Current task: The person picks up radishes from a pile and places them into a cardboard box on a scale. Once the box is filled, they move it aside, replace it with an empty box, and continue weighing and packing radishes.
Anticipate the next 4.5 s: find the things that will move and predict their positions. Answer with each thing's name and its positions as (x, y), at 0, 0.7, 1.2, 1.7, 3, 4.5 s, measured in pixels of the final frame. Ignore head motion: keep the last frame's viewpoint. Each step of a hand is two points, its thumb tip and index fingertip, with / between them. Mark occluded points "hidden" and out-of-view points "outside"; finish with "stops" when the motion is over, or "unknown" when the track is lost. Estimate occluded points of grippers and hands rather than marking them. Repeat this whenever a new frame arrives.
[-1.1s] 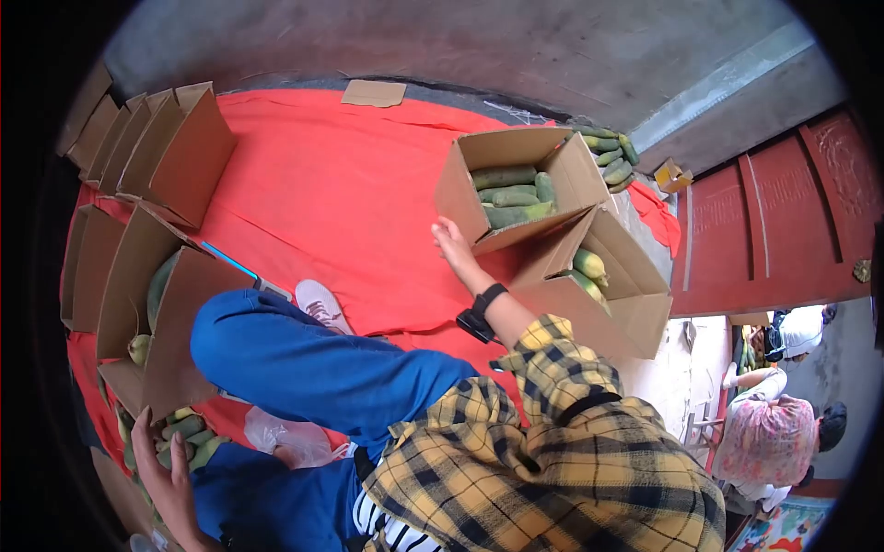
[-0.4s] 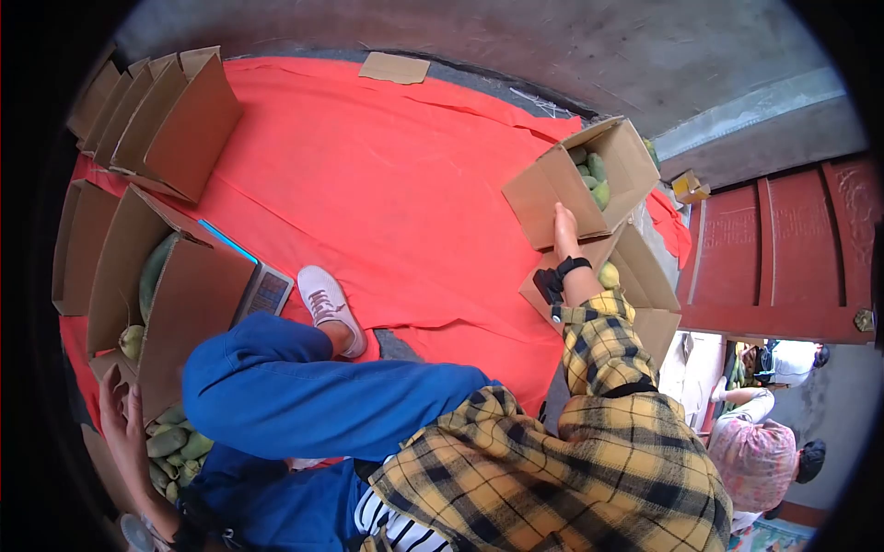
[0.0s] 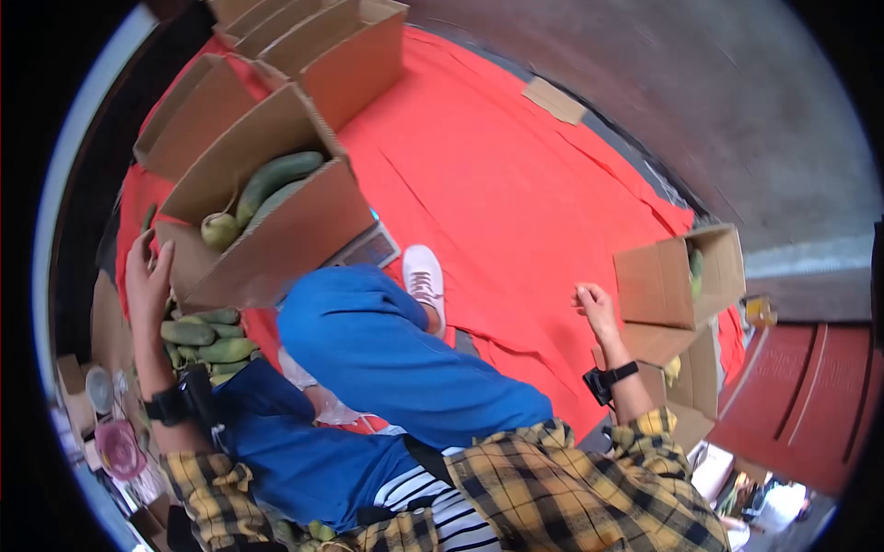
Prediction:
cardboard box of green radishes: (262, 203) (270, 202) (290, 189) (582, 303) (501, 288) (501, 288)
empty cardboard box: (345, 62) (345, 62) (345, 62) (345, 62) (345, 62) (412, 89)
left hand: (166, 246)/(153, 232) (184, 270)/(182, 281) (183, 246)/(189, 243) (540, 198)/(509, 191) (260, 315)/(250, 308) (268, 329)/(255, 322)
right hand: (577, 293)/(574, 288) (295, 123)/(333, 128) (363, 134)/(379, 129) (639, 333)/(637, 337) (352, 92)/(345, 85) (393, 120)/(392, 112)

